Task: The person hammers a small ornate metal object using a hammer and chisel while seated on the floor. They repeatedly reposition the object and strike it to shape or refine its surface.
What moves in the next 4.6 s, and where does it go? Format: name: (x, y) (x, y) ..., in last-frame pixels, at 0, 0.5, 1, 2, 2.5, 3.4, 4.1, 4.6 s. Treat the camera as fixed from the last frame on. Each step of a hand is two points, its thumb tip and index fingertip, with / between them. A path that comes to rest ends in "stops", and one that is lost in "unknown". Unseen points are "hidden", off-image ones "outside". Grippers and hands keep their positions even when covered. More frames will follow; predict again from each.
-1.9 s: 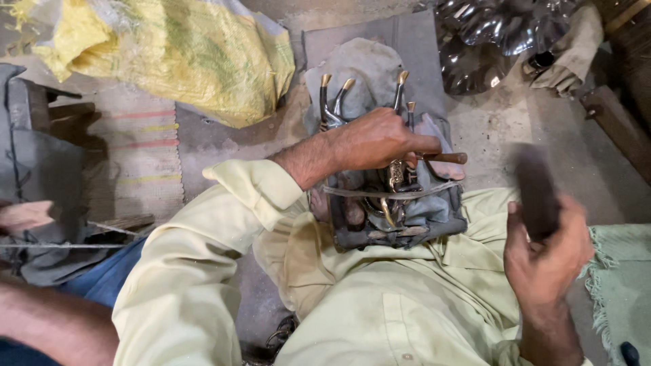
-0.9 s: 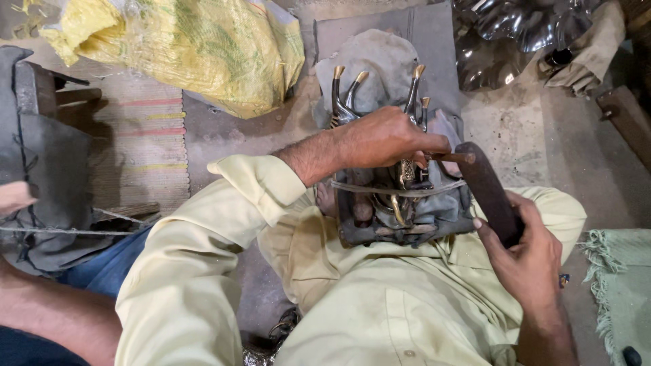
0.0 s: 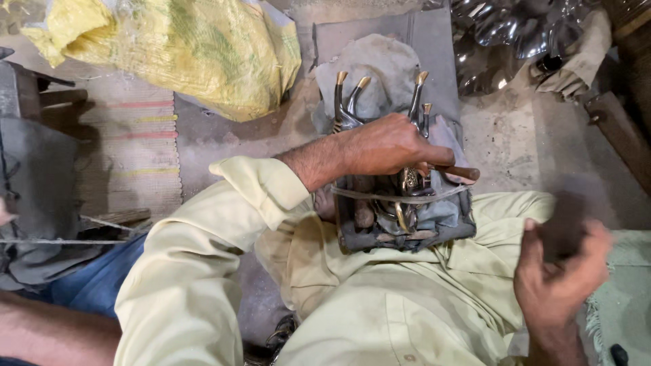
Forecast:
dark wooden mallet stick: (565, 226) (590, 235) (523, 199) (486, 189) (481, 70) (462, 40) (467, 51) (451, 63)
small rusty chisel: (453, 170) (455, 171) (439, 121) (383, 105) (380, 125) (382, 115) (376, 124) (379, 133)
left hand: (426, 175)/(443, 160) (431, 175)/(450, 161) (438, 140)/(449, 118) (403, 127)/(390, 113) (397, 128)/(381, 127) (399, 129)/(384, 123) (398, 129)/(382, 127) (401, 133)/(385, 127)
right hand: (532, 229)/(564, 221) (532, 225)/(569, 210) (507, 224)/(532, 203) (470, 203)/(469, 184) (477, 88)/(467, 50) (488, 40)/(463, 15) (509, 51)/(488, 21) (485, 53)/(458, 24)

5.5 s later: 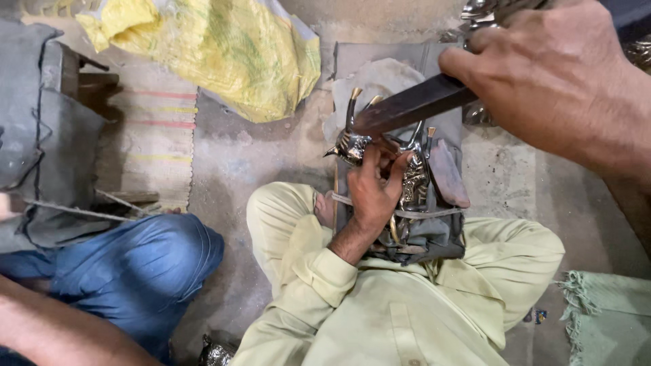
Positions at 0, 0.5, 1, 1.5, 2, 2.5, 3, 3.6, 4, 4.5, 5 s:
dark wooden mallet stick: (458, 87) (453, 69) (469, 94) (521, 163) (542, 205) (526, 196) (580, 198) (552, 200) (527, 202) (547, 191) (526, 189)
small rusty chisel: (387, 146) (386, 146) (388, 149) (447, 150) (454, 168) (453, 168) (455, 170) (454, 172) (449, 169) (455, 165) (450, 164)
left hand: (407, 153)/(392, 152) (406, 154)/(391, 152) (399, 155)/(388, 149) (434, 169)/(448, 143) (429, 181)/(457, 159) (430, 181)/(457, 158) (429, 181)/(456, 161) (428, 182)/(452, 164) (426, 180)/(451, 163) (434, 177)/(452, 157) (434, 178)/(447, 157)
right hand: (486, 71)/(479, 52) (485, 73)/(483, 54) (500, 85)/(493, 67) (503, 202)/(506, 175) (524, 209)/(548, 201) (529, 214)/(545, 196) (537, 204)/(562, 194) (539, 212)/(560, 202) (538, 218)/(549, 200) (522, 197)/(540, 188) (533, 199)/(549, 180)

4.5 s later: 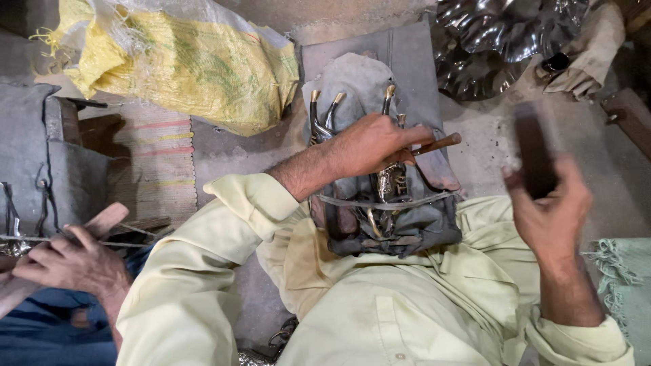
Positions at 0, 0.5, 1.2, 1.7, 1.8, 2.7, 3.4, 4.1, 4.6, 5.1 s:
dark wooden mallet stick: (535, 158) (513, 159) (516, 154) (558, 144) (515, 157) (519, 130) (507, 129) (513, 137) (537, 124) (517, 132)
small rusty chisel: (432, 146) (428, 146) (429, 144) (431, 147) (426, 149) (426, 136) (425, 136) (420, 140) (428, 136) (432, 133)
left hand: (413, 162)/(427, 139) (414, 162)/(424, 139) (413, 162)/(421, 140) (412, 163)/(423, 142) (411, 164)/(422, 141) (416, 156)/(418, 131) (413, 155)/(417, 131) (411, 161)/(414, 136) (416, 158)/(417, 133) (416, 154)/(421, 130)
right hand: (509, 169)/(528, 156) (523, 169)/(535, 146) (519, 162)/(537, 145) (524, 162)/(539, 147) (526, 162)/(535, 149) (522, 142)/(531, 126) (514, 138)/(526, 112) (524, 158)/(526, 129) (503, 146)/(521, 139) (514, 147)/(528, 127)

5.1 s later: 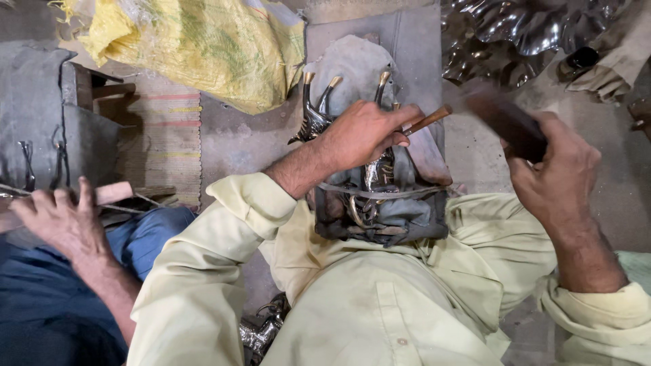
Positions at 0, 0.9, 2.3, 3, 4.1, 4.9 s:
dark wooden mallet stick: (514, 126) (505, 160) (491, 74) (496, 60) (522, 37) (518, 55)
small rusty chisel: (425, 121) (381, 74) (394, 84) (397, 90) (389, 99) (394, 104)
left hand: (407, 141)/(415, 117) (385, 102)/(387, 79) (388, 114)/(388, 79) (391, 116)/(391, 87) (385, 122)/(385, 97) (381, 122)/(385, 103)
right hand: (510, 141)/(526, 121) (486, 170)/(508, 155) (503, 85)/(512, 48) (518, 81)/(525, 46) (491, 70)/(516, 47) (520, 83)/(529, 49)

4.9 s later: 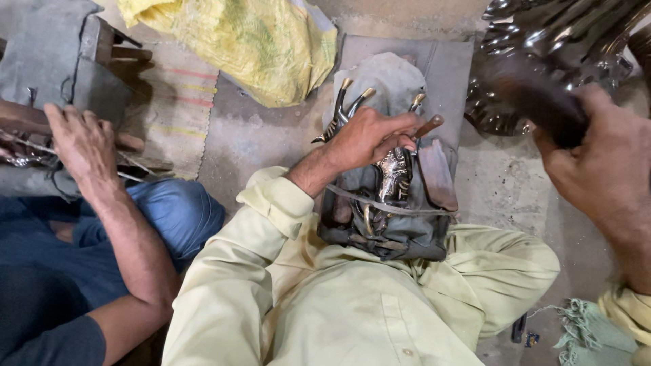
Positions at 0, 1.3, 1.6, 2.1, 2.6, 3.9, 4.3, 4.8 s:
dark wooden mallet stick: (549, 110) (532, 100) (539, 103) (514, 117) (513, 118) (514, 123) (512, 123) (550, 112)
right hand: (545, 135)/(560, 107) (527, 125)/(546, 109) (535, 119)/(559, 99) (544, 134)/(545, 101) (546, 133)/(552, 110) (536, 140)/(541, 108) (546, 140)/(549, 115) (546, 140)/(563, 117)

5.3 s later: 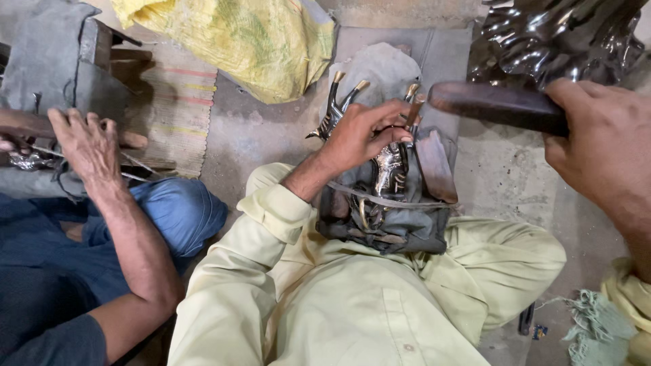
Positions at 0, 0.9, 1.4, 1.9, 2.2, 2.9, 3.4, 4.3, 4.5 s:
dark wooden mallet stick: (519, 108) (550, 91) (520, 106) (478, 208) (475, 225) (449, 68) (446, 65) (461, 67) (462, 71)
small rusty chisel: (413, 114) (423, 121) (422, 120) (329, 122) (339, 114) (358, 110) (362, 112) (370, 109) (371, 109)
left hand: (408, 137)/(413, 106) (409, 142)/(417, 117) (412, 142)/(416, 118) (347, 147)/(342, 126) (357, 140)/(350, 117) (380, 120)/(362, 119) (378, 120)/(361, 119) (382, 123)/(365, 112) (384, 122)/(367, 113)
right hand: (552, 129)/(558, 102) (543, 123)/(550, 96) (542, 119)/(553, 89) (455, 209)/(458, 203) (457, 221)/(459, 212) (465, 94)/(461, 53) (466, 67)/(442, 38) (481, 80)/(479, 45) (486, 89)/(480, 52)

